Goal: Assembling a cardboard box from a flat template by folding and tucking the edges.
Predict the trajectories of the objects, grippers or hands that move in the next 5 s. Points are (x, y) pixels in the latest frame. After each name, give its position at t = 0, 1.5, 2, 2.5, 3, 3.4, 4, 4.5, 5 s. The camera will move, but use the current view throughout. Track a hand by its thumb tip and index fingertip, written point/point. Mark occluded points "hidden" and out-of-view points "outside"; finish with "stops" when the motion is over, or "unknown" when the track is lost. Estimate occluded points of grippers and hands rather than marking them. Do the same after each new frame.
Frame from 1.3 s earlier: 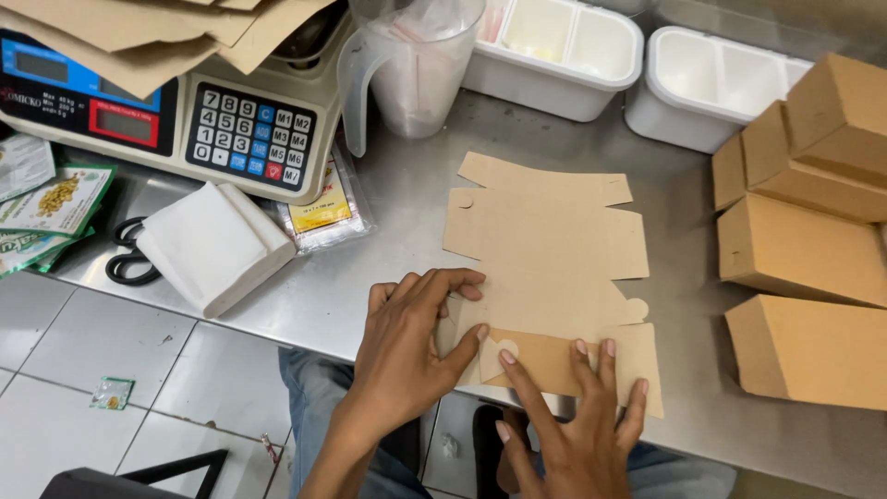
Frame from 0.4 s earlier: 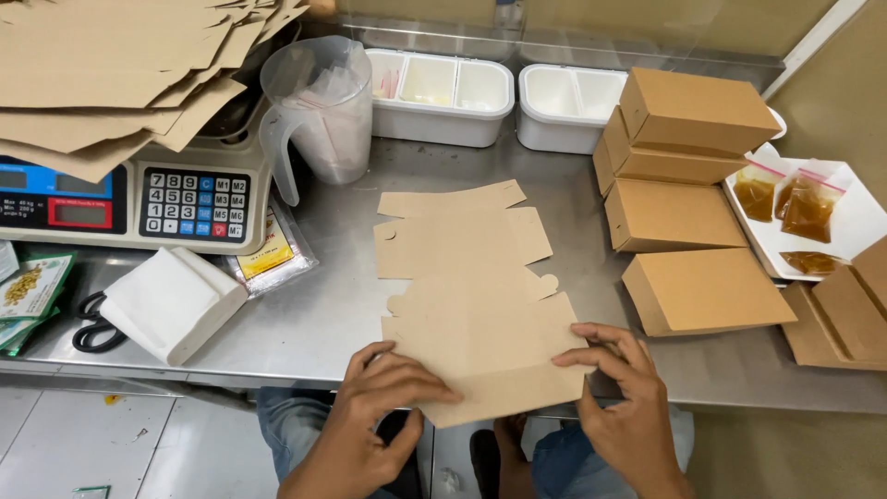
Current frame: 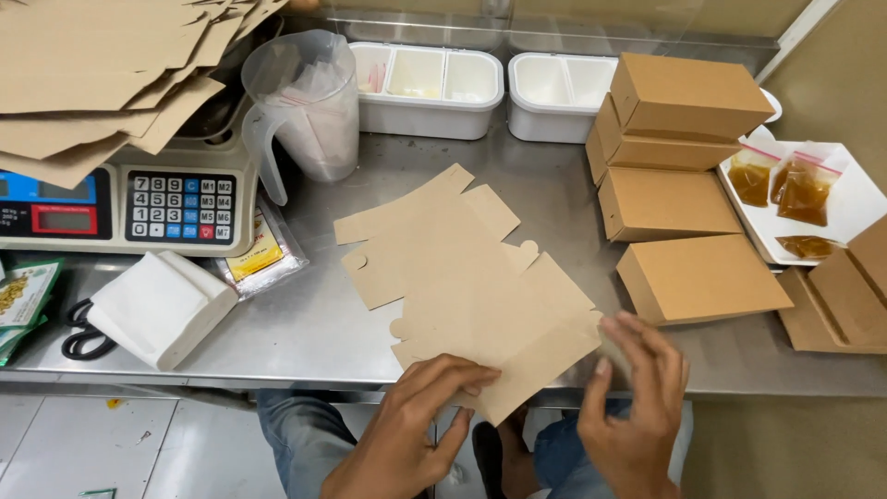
brown cardboard box template: (464, 295) (450, 298) (443, 297) (443, 296) (446, 296) (446, 296) (454, 298) (488, 273) (469, 283)
left hand: (466, 411)/(498, 376) (500, 359)/(510, 363) (498, 362)/(509, 365) (499, 360)/(510, 364) (500, 364)/(512, 357) (497, 367)/(514, 354) (471, 427)/(489, 431) (387, 357)/(415, 356) (509, 394)/(506, 388)
right hand: (607, 361)/(608, 322) (542, 373)/(536, 355) (526, 385)/(531, 377) (519, 380)/(522, 376) (518, 388)/(522, 384) (518, 387)/(520, 384) (604, 334)/(616, 279) (587, 367)/(592, 352) (557, 376)/(559, 352)

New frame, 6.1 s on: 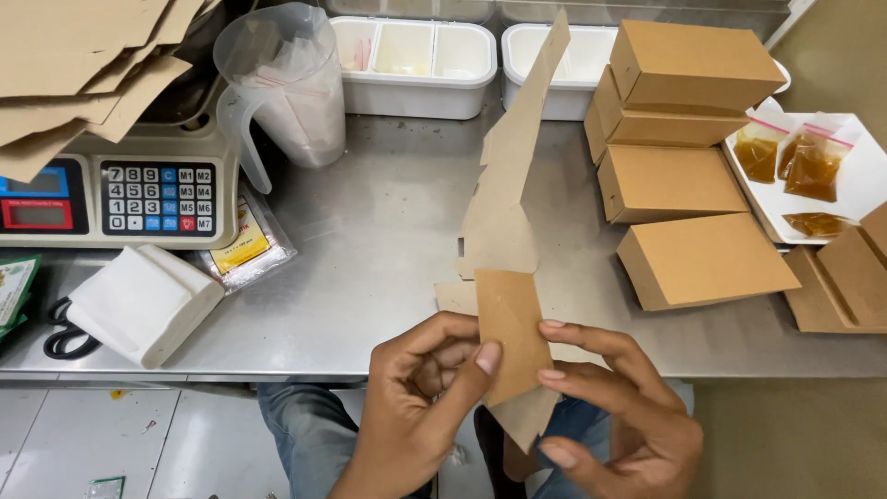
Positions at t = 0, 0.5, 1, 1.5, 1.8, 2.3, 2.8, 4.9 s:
brown cardboard box template: (506, 249) (514, 271) (513, 272) (516, 273) (526, 266) (597, 284) (554, 256) (467, 331)
left hand: (497, 350)/(511, 344) (506, 375)/(515, 364) (509, 369)/(516, 350) (527, 388)/(531, 364) (521, 374)/(521, 356) (504, 378)/(530, 358) (506, 381)/(530, 365) unknown
right hand: (546, 439)/(548, 370) (545, 376)/(548, 391) (536, 370)/(534, 360) (546, 369)/(549, 371) (548, 367)/(544, 365) (606, 357)/(655, 299) (549, 346)/(552, 307) (565, 368)/(565, 367)

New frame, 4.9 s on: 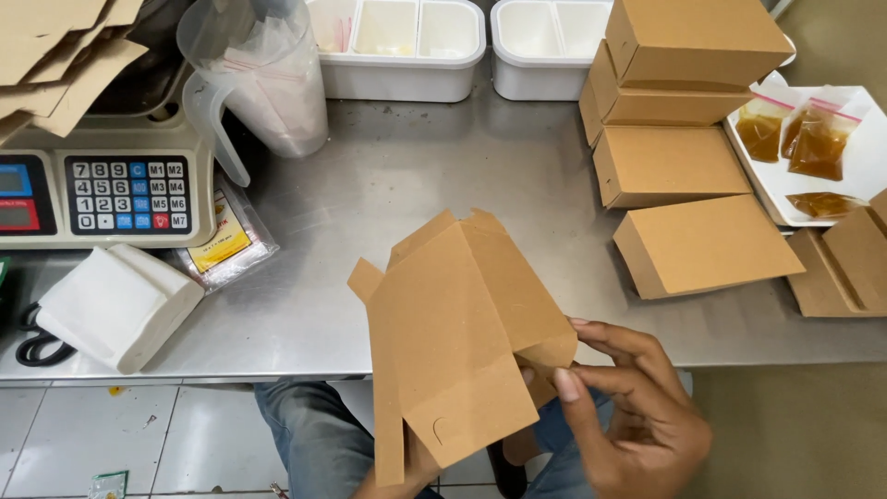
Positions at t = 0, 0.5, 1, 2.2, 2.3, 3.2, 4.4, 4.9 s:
brown cardboard box template: (457, 333) (453, 338) (460, 353) (420, 327) (421, 323) (428, 327) (439, 285) (475, 275)
right hand: (562, 371)/(561, 369) (578, 381)/(578, 355) (544, 387)/(594, 329) (516, 373)/(520, 367) (522, 365)/(526, 367) (527, 354)/(523, 343) (552, 400)/(521, 398) (616, 350)/(618, 324)

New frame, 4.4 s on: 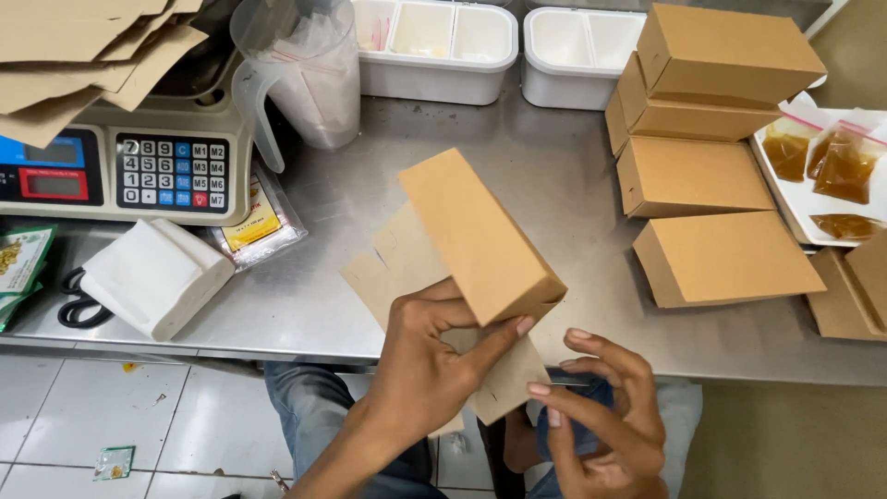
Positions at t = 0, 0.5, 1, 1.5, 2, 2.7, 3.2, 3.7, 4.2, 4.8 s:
brown cardboard box template: (464, 270) (495, 269) (501, 258) (518, 225) (456, 244) (445, 233) (426, 258) (421, 264) (416, 264) (411, 249)
left hand: (527, 319)/(537, 308) (492, 381)/(507, 379) (422, 314)/(433, 312) (390, 261)/(428, 252) (524, 292)/(530, 277) (487, 310)/(496, 287) (501, 332)/(498, 309) (503, 331)/(500, 311) (503, 326)/(498, 306) (493, 310)/(485, 297)
right hand: (566, 391)/(535, 386) (629, 351)/(633, 326) (652, 325)/(642, 276) (618, 267)/(645, 221) (550, 316)/(542, 308) (551, 328)/(541, 317) (539, 330)/(529, 318) (540, 309)/(537, 301) (517, 326)/(517, 300) (496, 342)/(517, 294)

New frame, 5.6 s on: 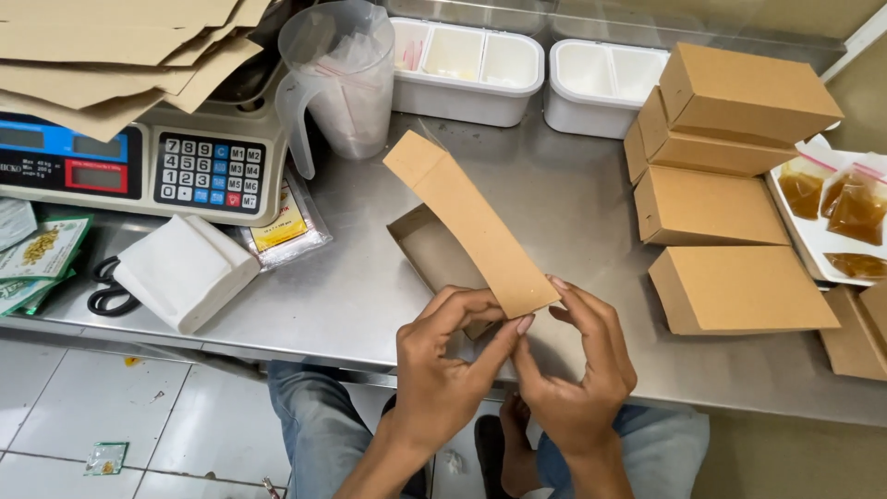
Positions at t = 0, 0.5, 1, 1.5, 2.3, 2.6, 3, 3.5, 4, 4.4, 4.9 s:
brown cardboard box template: (464, 236) (528, 283) (546, 284) (561, 274) (580, 279) (578, 280) (583, 280) (586, 279) (591, 279) (593, 280) (609, 296)
left hand: (524, 325)/(514, 297) (442, 323)/(423, 269) (453, 311)/(460, 285) (485, 336)/(489, 319) (535, 348)/(535, 332) (528, 346)/(531, 329) (523, 336)/(522, 322) (523, 343)/(527, 329) (515, 337)/(520, 326) (519, 342)/(524, 326) (521, 339)/(528, 331)
right hand: (526, 318)/(558, 284) (597, 242)/(606, 196) (527, 352)/(519, 341) (549, 331)/(555, 338) (570, 346)/(575, 337) (563, 347)/(561, 340) (561, 347)/(559, 340) (554, 347)/(554, 340) (553, 348)/(553, 339) (556, 351)/(556, 341) (553, 361)/(561, 353)

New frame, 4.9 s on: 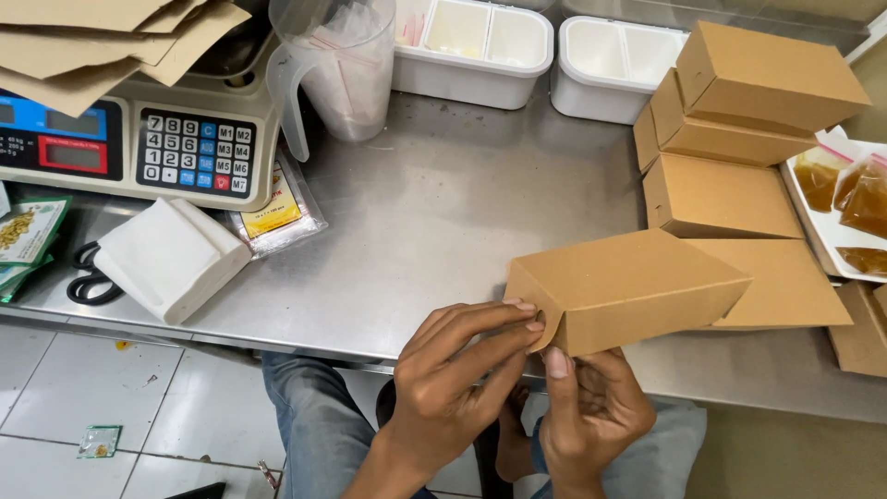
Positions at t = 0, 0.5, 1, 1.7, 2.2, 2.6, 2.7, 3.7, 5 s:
brown cardboard box template: (621, 291) (621, 297) (538, 273) (559, 251) (570, 257) (562, 253) (561, 253) (571, 244) (577, 273)
left hand: (528, 336)/(535, 328) (529, 324)/(528, 310) (446, 249)/(445, 246) (555, 374)/(448, 224) (573, 358)/(530, 240) (578, 332)/(527, 231) (580, 332)/(526, 230) (588, 328)/(598, 307) (573, 487)/(543, 271)
right hand: (558, 356)/(566, 348) (579, 364)/(544, 330) (641, 372)/(647, 353) (597, 306)/(640, 276) (612, 332)/(641, 290) (606, 331)/(634, 287) (606, 332)/(632, 287) (607, 333)/(638, 286) (549, 359)/(601, 298)

